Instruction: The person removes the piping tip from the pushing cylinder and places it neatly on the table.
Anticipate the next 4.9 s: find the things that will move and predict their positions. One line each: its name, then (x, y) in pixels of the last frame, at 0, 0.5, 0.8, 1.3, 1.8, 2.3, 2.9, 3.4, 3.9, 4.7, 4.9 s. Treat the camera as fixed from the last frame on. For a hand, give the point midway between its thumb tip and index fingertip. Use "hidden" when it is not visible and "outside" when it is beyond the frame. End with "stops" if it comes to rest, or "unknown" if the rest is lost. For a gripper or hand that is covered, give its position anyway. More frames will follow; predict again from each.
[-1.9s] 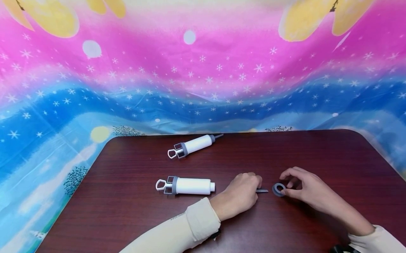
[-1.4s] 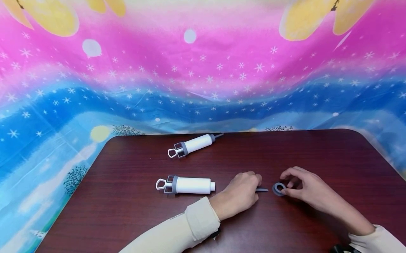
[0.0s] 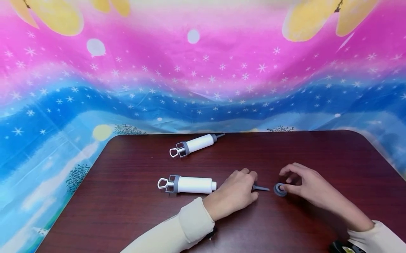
white piping cylinder with plunger: (196, 145) (196, 145) (196, 145) (196, 145) (196, 145) (196, 144) (197, 145) (197, 146) (198, 146) (204, 145) (205, 145)
gray screw ring: (214, 138) (214, 138) (214, 138) (214, 138) (214, 138) (213, 138) (214, 138) (214, 141) (219, 143) (227, 144) (229, 144)
left hand: (258, 190) (238, 177) (220, 166) (203, 143) (203, 138) (204, 139) (206, 141) (207, 143) (210, 145) (217, 145) (217, 146)
right hand: (281, 182) (268, 171) (256, 162) (235, 147) (221, 138) (214, 137) (214, 138) (213, 142) (217, 144) (228, 144) (229, 144)

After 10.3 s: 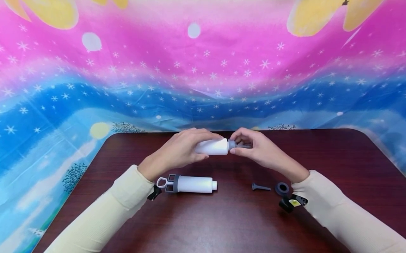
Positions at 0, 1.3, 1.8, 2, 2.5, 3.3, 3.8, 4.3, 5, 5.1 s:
white piping cylinder with plunger: (206, 147) (204, 147) (200, 149) (199, 150) (199, 155) (199, 159) stops
left hand: (217, 148) (215, 148) (210, 148) (209, 150) (207, 155) (206, 160) stops
right hand: (232, 147) (235, 147) (236, 148) (237, 148) (238, 149) stops

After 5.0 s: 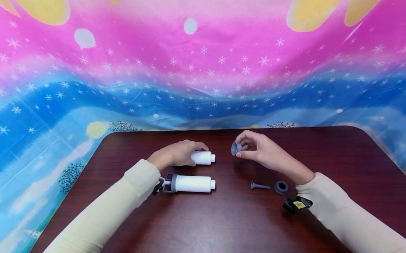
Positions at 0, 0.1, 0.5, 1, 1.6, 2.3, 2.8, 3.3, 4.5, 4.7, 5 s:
white piping cylinder with plunger: (195, 158) (195, 158) (195, 157) (195, 157) (195, 156) (196, 156) (195, 156) (181, 154) stops
left hand: (204, 158) (204, 158) (204, 157) (203, 157) (203, 156) (203, 156) (204, 153) (211, 147) (234, 153) stops

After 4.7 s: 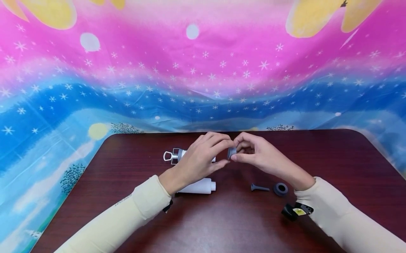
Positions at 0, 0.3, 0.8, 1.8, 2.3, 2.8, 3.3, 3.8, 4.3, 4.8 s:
right hand: (233, 153) (232, 153) (233, 153) (238, 158) (242, 158) (243, 157) (242, 157) (241, 158) (239, 157) (236, 154)

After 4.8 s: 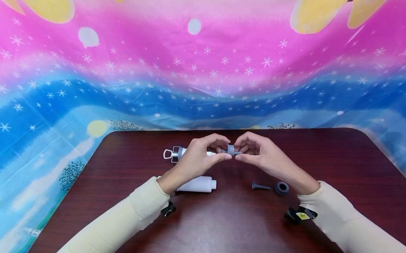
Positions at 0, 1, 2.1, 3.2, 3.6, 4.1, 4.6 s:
gray screw ring: (231, 150) (233, 151) (238, 151) (258, 149) (267, 153) (273, 158) (273, 158)
gray piping tip: (235, 153) (227, 152) (226, 154) (234, 147) (244, 150) (249, 152) (253, 155)
left hand: (233, 150) (236, 151) (230, 153) (237, 150) (247, 152) (251, 153) (253, 156)
right hand: (237, 153) (236, 154) (240, 152) (260, 149) (268, 153) (274, 157) (276, 158)

